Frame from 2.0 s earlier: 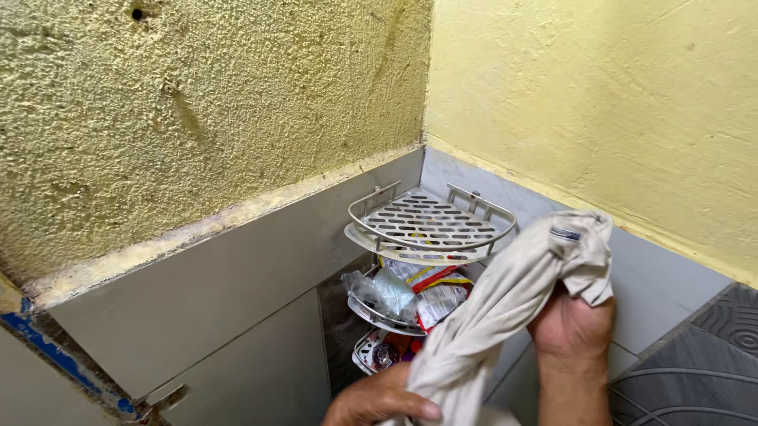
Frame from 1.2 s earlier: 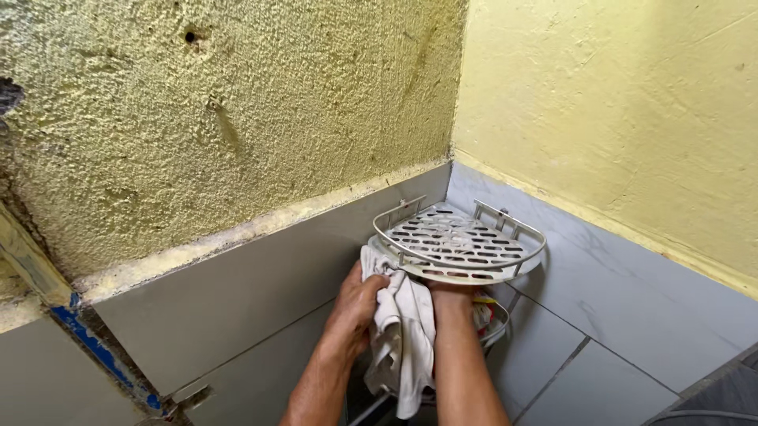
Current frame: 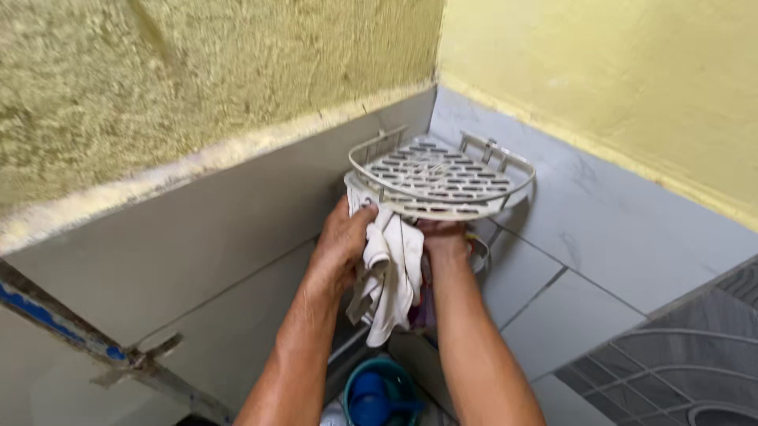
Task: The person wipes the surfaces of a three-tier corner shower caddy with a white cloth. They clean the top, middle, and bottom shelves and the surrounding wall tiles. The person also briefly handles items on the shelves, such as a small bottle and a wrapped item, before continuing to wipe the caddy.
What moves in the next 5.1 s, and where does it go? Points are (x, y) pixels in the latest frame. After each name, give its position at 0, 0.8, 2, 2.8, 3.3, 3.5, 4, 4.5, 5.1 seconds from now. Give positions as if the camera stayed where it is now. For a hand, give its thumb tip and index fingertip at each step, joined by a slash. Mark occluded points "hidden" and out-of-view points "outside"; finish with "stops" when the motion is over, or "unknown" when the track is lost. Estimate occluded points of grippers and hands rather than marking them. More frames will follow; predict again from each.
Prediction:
white cloth: (391, 260) (394, 261) (417, 251) (395, 264) (416, 278) (458, 286) (333, 265) (339, 277) (433, 228)
left hand: (375, 206)/(379, 188) (378, 205)/(383, 190) (396, 213)/(402, 197) (380, 240)/(390, 225) (410, 241)/(419, 226) (447, 250)/(453, 231) (319, 233)/(331, 219) (321, 239)/(334, 223) (415, 269)/(413, 210)
right hand: (462, 176)/(433, 158) (457, 159)/(431, 144) (531, 203)/(520, 196) (419, 239)/(433, 216) (452, 243)/(449, 217) (484, 240)/(482, 219) (346, 237)/(345, 210) (337, 224)/(336, 196) (456, 99)/(463, 100)

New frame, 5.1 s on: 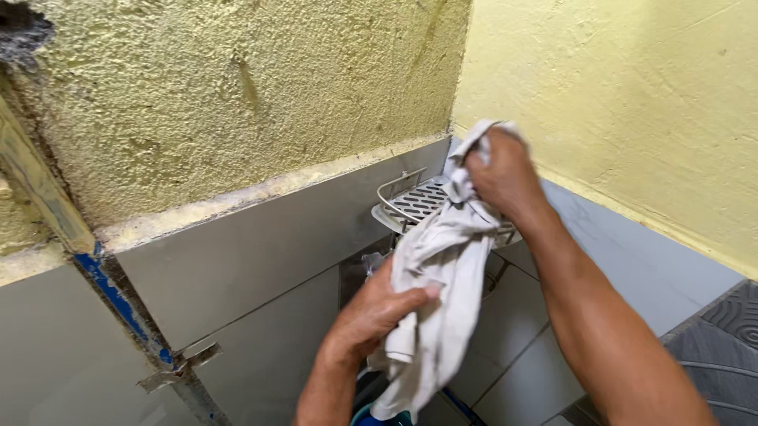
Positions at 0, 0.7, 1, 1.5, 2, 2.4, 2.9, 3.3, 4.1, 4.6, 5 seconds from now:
white cloth: (448, 263) (421, 254) (423, 251) (417, 256) (416, 276) (430, 279) (435, 274) (435, 267) (435, 264) (446, 259) (452, 250)
left hand: (437, 292)/(431, 247) (398, 246)/(393, 213) (405, 249)/(393, 217) (396, 243)/(383, 223) (396, 246)/(383, 228) (405, 254)/(397, 234) (421, 254)/(407, 239) (419, 255)/(395, 225) (418, 256)/(399, 225) (423, 258)/(402, 226) (424, 256)/(397, 222)
right hand: (465, 160)/(470, 161) (435, 193)/(436, 187) (409, 185)/(408, 180) (388, 212)/(391, 203) (382, 212)/(396, 208) (383, 207)/(397, 209) (419, 226)/(423, 222) (397, 181)/(405, 179) (417, 187)/(414, 180) (471, 172)/(462, 159) (497, 194)/(495, 191)

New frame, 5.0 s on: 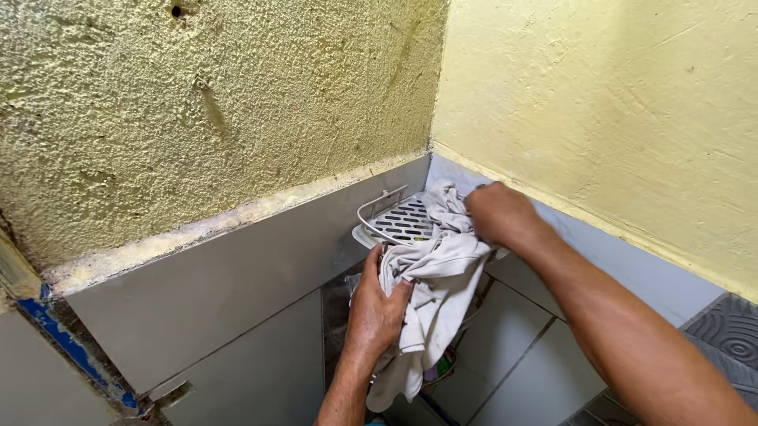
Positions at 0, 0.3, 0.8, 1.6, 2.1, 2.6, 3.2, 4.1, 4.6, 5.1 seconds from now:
white cloth: (436, 272) (435, 275) (435, 287) (433, 280) (430, 283) (431, 280) (431, 283) (474, 248) (465, 285) (454, 284)
left hand: (408, 281)/(379, 245) (408, 281)/(383, 247) (408, 282)/(384, 247) (406, 284)/(383, 251) (410, 286)/(386, 252) (407, 285)/(388, 251) (408, 280)/(385, 247) (431, 298)/(413, 264) (440, 295)/(430, 269) (435, 291)/(424, 266)
right hand: (480, 213)/(477, 210) (439, 208)/(441, 195) (423, 217)/(421, 200) (410, 189)/(410, 184) (413, 186)/(412, 179) (417, 190)/(418, 184) (429, 189)/(436, 179) (598, 175)/(588, 169) (470, 219)/(478, 206) (432, 201)/(427, 187)

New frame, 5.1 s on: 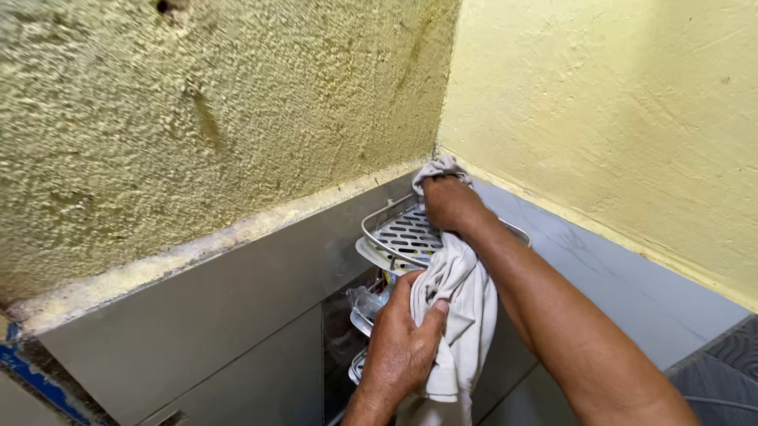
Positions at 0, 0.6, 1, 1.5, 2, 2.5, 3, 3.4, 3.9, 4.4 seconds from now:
white cloth: (458, 290) (453, 301) (449, 300) (485, 286) (517, 361) (459, 340) (483, 345) (497, 339) (530, 326) (466, 308)
left hand: (441, 301)/(428, 273) (434, 303)/(422, 274) (430, 305)/(418, 279) (460, 320)/(454, 292) (481, 373)/(480, 357) (450, 340)/(451, 323) (468, 349)/(469, 335) (481, 350)/(483, 336) (495, 341)/(498, 319) (445, 317)/(442, 292)
right hand: (434, 200)/(428, 185) (432, 223)/(432, 210) (434, 228)/(427, 221) (545, 220)/(540, 194) (587, 322)/(581, 298) (546, 254)/(491, 235) (532, 274)/(528, 249) (552, 278)/(550, 257) (540, 230)/(545, 188) (433, 228)/(428, 188)

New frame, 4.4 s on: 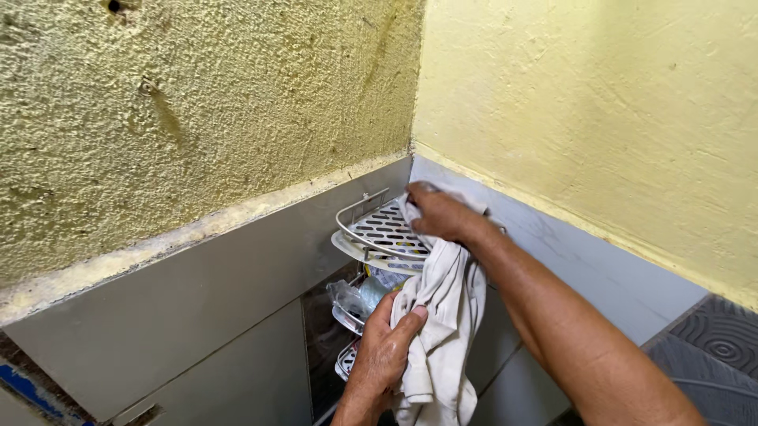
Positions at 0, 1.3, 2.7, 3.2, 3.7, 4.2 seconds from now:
left hand: (421, 310)/(421, 287) (419, 305)/(417, 288) (418, 316)/(420, 299) (430, 320)/(432, 298) (426, 323)/(429, 308) (422, 322)/(424, 306)
right hand: (415, 225)/(410, 186) (413, 216)/(406, 212) (396, 230)/(370, 213) (437, 242)/(425, 238) (446, 223)/(444, 207) (382, 223)/(379, 214)

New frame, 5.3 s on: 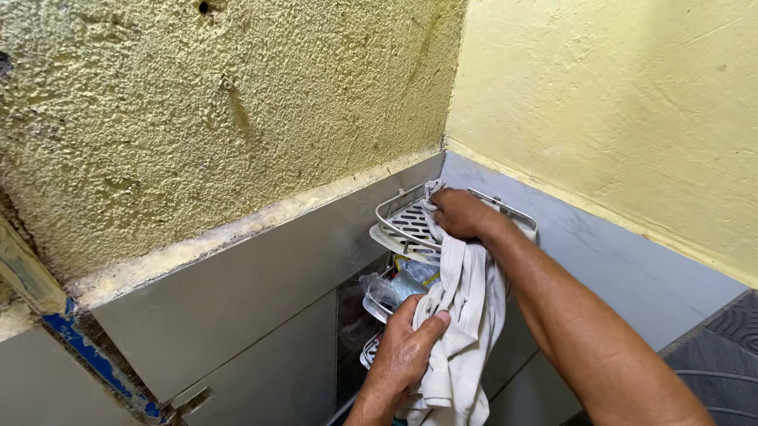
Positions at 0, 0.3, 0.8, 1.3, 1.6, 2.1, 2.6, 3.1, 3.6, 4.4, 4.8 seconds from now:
white cloth: (465, 305) (467, 303) (481, 310) (553, 342) (511, 337) (462, 362) (472, 354) (515, 361) (463, 358) (507, 364) (477, 345)
left hand: (445, 316)/(447, 302) (449, 312)/(449, 295) (472, 319)/(470, 296) (509, 346)/(514, 333) (457, 317)/(458, 298) (439, 306)/(458, 290) (464, 317)/(469, 310) (500, 402)/(500, 372) (442, 333)/(468, 324) (496, 396)/(521, 371) (448, 393)/(474, 366)
right hand: (430, 214)/(428, 203) (429, 236)/(426, 236) (478, 211)/(482, 209) (671, 274)/(673, 283) (636, 308)/(621, 299) (491, 361)/(479, 321) (554, 315)/(534, 302) (600, 295)/(567, 287) (519, 381)/(510, 341) (523, 314)/(495, 289) (514, 292)/(491, 272)

